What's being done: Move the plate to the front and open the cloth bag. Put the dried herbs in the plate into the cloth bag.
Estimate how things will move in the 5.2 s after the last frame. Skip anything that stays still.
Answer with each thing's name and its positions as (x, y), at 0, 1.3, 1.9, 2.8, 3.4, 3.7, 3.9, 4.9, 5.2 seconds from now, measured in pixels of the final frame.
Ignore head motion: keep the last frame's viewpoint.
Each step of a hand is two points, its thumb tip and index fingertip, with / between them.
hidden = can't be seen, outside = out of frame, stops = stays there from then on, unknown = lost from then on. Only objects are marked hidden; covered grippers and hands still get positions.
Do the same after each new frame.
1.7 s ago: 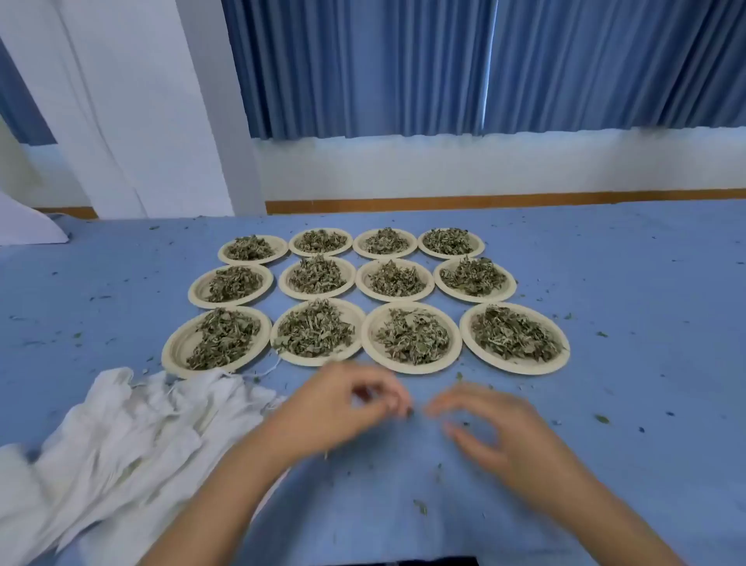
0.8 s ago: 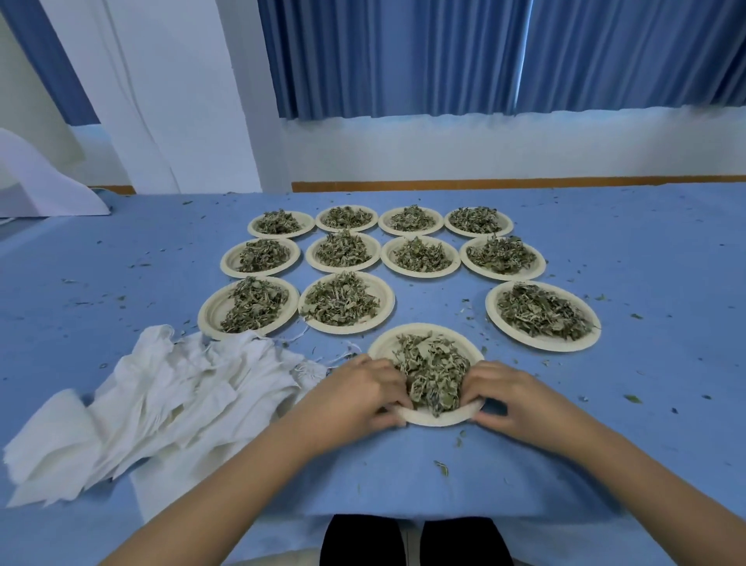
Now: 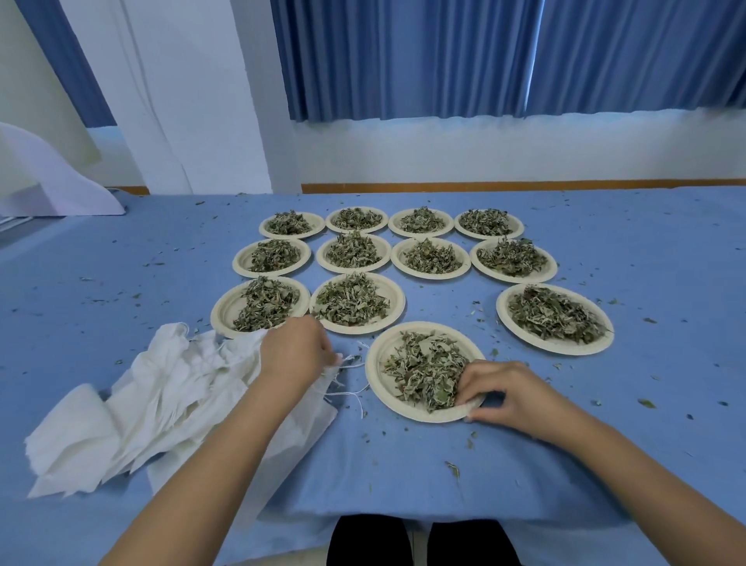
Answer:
paper plate of dried herbs: (425, 371) (427, 355) stops
white drawstring cloth bag: (286, 429) (413, 296) (427, 290) (399, 270) (397, 288) (410, 298) (410, 299) (403, 297) (371, 309)
clump of dried herbs: hidden hidden hidden hidden (442, 338) (433, 352) (437, 334) (428, 313) (436, 325)
left hand: (336, 354)/(324, 358) (439, 302)/(444, 296) (424, 308)/(428, 294) (356, 285)/(366, 275) (367, 301)/(372, 301) (401, 321)/(406, 310) (407, 316)/(408, 309) (407, 317)/(409, 316) (420, 317)/(423, 318)
right hand: (462, 419)/(455, 408) (422, 319)/(426, 317) (420, 319)/(432, 311) (449, 363)/(429, 330) (440, 340)/(426, 333) (421, 358)/(410, 345) (427, 339)/(421, 326) (420, 325)/(422, 302) (428, 326)/(423, 317)

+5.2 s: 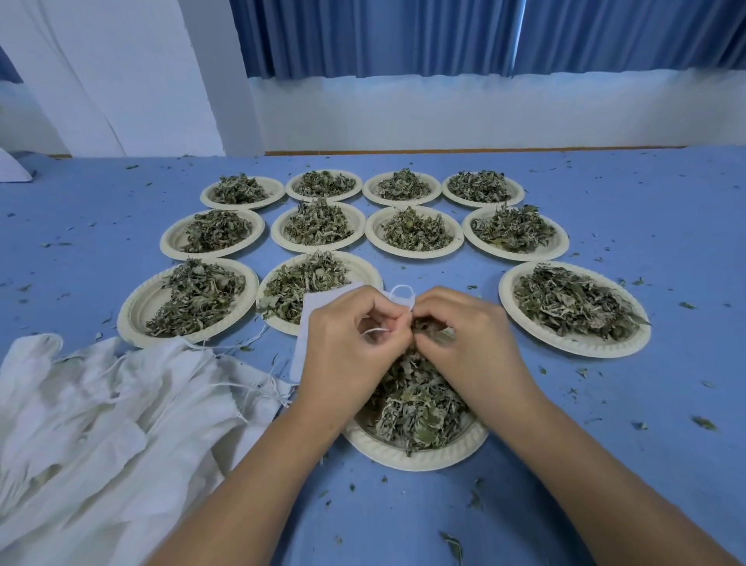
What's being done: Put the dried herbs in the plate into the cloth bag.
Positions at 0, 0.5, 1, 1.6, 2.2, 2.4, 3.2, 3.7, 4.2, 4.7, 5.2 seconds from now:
white drawstring cloth bag: (326, 313) (379, 318) (376, 323) (349, 326) (376, 321) (374, 318) (373, 316) (378, 319) (382, 335) (329, 343) (368, 347)
clump of dried herbs: (424, 326) (402, 318) hidden hidden hidden hidden hidden hidden hidden hidden hidden
clump of dried herbs: hidden hidden hidden hidden hidden (431, 396) (430, 343) (431, 308) (422, 321) (431, 334) (408, 317)
left hand: (403, 317)/(406, 319) (391, 303)/(396, 306) (379, 294)/(383, 298) (399, 308)/(403, 310) (366, 288)/(371, 295) (359, 286)/(366, 294) (356, 283)/(362, 289) (366, 290)/(371, 295) (390, 300)/(392, 309) (408, 317)/(408, 321) (396, 305)/(396, 313)
right hand: (414, 328)/(406, 316) (397, 320)/(384, 310) (384, 354)/(375, 322) (409, 319)/(401, 327) (418, 343)/(419, 333) (415, 434)/(412, 411) (421, 351)/(400, 331) (428, 315)/(427, 293) (427, 318)/(410, 303) (420, 334)/(405, 325) (413, 326)/(401, 324)

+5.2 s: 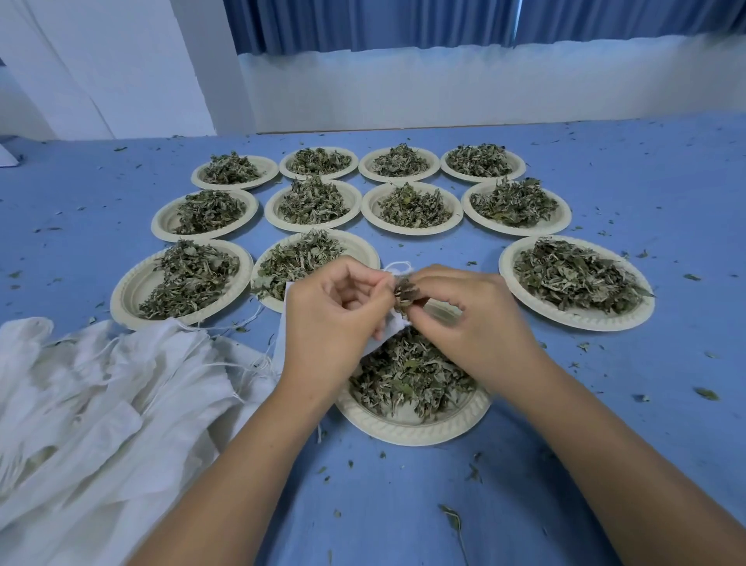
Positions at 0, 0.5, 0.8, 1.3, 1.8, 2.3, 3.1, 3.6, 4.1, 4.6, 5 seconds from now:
white drawstring cloth bag: (364, 323) (377, 318) (383, 315) (365, 293) (361, 291) (375, 300) (385, 313) (385, 320) (384, 315) (382, 317) (382, 309)
clump of dried herbs: hidden hidden hidden hidden (430, 341) (446, 266) (417, 311) (412, 297) (405, 299) hidden hidden
left hand: (392, 280)/(392, 288) (386, 274)/(385, 282) (383, 274)/(384, 283) (339, 257)/(345, 263) (334, 251)/(340, 260) (365, 267)/(368, 276) (394, 285)/(396, 292) (393, 284)/(394, 290) (387, 276)/(389, 286) (391, 277)/(390, 286) (378, 274)/(379, 283)
right hand: (410, 302)/(397, 299) (392, 305)/(384, 328) (426, 274)/(389, 300) (399, 325)/(416, 367) (407, 356)/(394, 338) (438, 284)/(441, 249) (410, 304)/(401, 296) (406, 295)/(425, 296) (410, 290)/(402, 282) (391, 307)/(380, 327) (394, 307)/(404, 300)

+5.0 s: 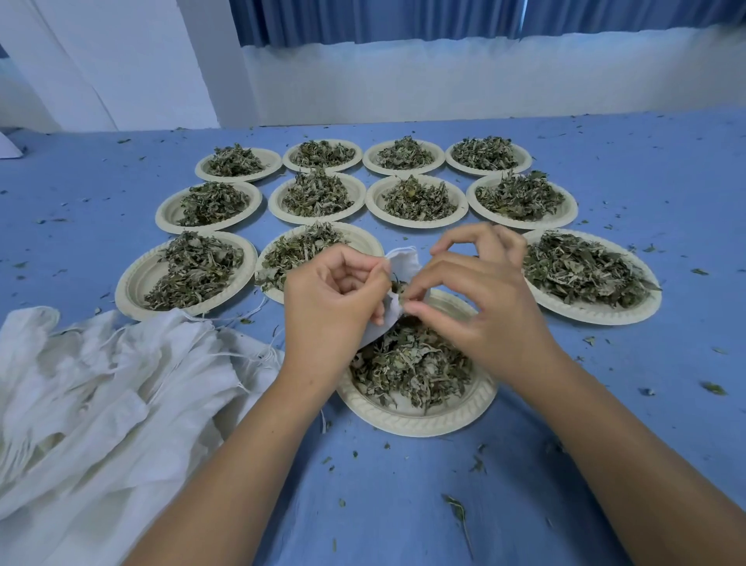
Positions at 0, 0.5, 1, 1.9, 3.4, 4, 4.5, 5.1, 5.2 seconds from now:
white drawstring cloth bag: (387, 301) (393, 298) (374, 278) (382, 286) (386, 302) (392, 306) (377, 283) (372, 274) (373, 274)
clump of dried herbs: hidden hidden hidden (439, 270) (404, 296) hidden hidden hidden hidden
clump of dried herbs: hidden hidden hidden hidden hidden hidden hidden (393, 351) (385, 372)
left hand: (384, 265)/(385, 275) (390, 268)/(392, 275) (348, 248)/(355, 254) (363, 256)/(368, 266) (383, 266)/(386, 275) (397, 270)/(397, 278) (354, 254)/(361, 258) (346, 243)/(350, 251) (348, 245)/(352, 253)
right hand: (400, 299)/(410, 292) (442, 271)/(409, 285) (408, 301)/(400, 290) (429, 282)/(439, 256) (407, 295)/(407, 273) (416, 289)/(404, 311) (414, 295)/(420, 302) (377, 371)/(365, 339) (371, 401)/(346, 355)

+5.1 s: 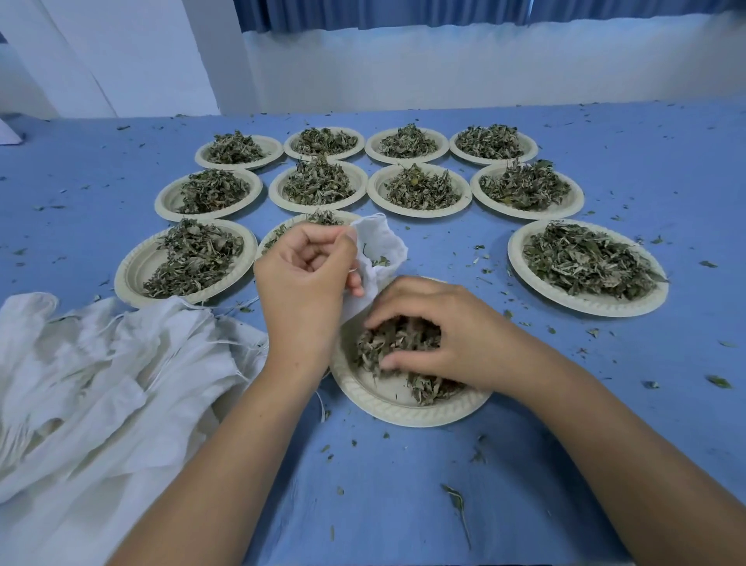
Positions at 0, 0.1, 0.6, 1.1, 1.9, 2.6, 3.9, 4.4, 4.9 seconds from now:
white drawstring cloth bag: (373, 263) (374, 262) (376, 260) (390, 292) (386, 278) (395, 290) (395, 290) (386, 271) (386, 272)
clump of dried herbs: (394, 341) (386, 362) (399, 303) (411, 280) (399, 279) (412, 290) hidden hidden hidden
left hand: (347, 230)/(351, 239) (348, 232)/(352, 240) (352, 234)/(356, 240) (395, 255)/(392, 264) (372, 246)/(373, 256) (394, 262)/(394, 270) (399, 260)/(396, 270) (362, 241)/(363, 252) (360, 243)/(363, 251)
right hand: (377, 360)/(365, 328) (371, 390)/(346, 345) (395, 313)/(391, 290) (402, 289)/(402, 267) (392, 317)/(407, 267) (414, 283)/(410, 276) (404, 297)/(395, 324) (402, 315)/(420, 329) (415, 326)/(407, 319)

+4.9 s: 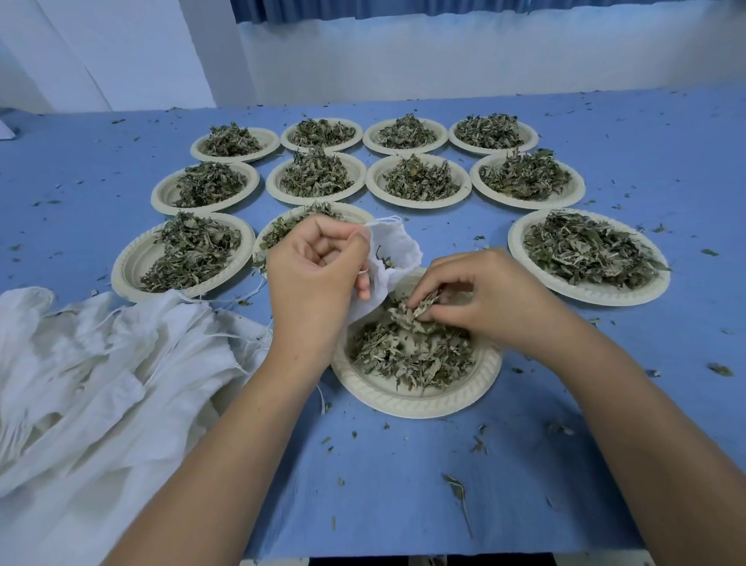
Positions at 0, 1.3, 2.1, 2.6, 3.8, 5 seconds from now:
white drawstring cloth bag: (385, 263) (390, 273) (393, 273) (397, 275) (383, 263) (388, 276)
clump of dried herbs: (414, 310) (402, 266) (403, 269) (402, 269) hidden hidden
clump of dried herbs: hidden hidden hidden hidden (404, 343) (434, 241)
left hand: (358, 233)/(361, 242) (379, 242)/(380, 251) (382, 246)/(383, 254) (384, 243)/(384, 252) (356, 236)/(360, 243) (383, 247)/(382, 256)
right hand: (415, 317)/(406, 310) (441, 254)/(413, 255) (404, 272)/(414, 258) (441, 258)/(408, 258) (395, 363)/(386, 344) (440, 245)/(455, 219)

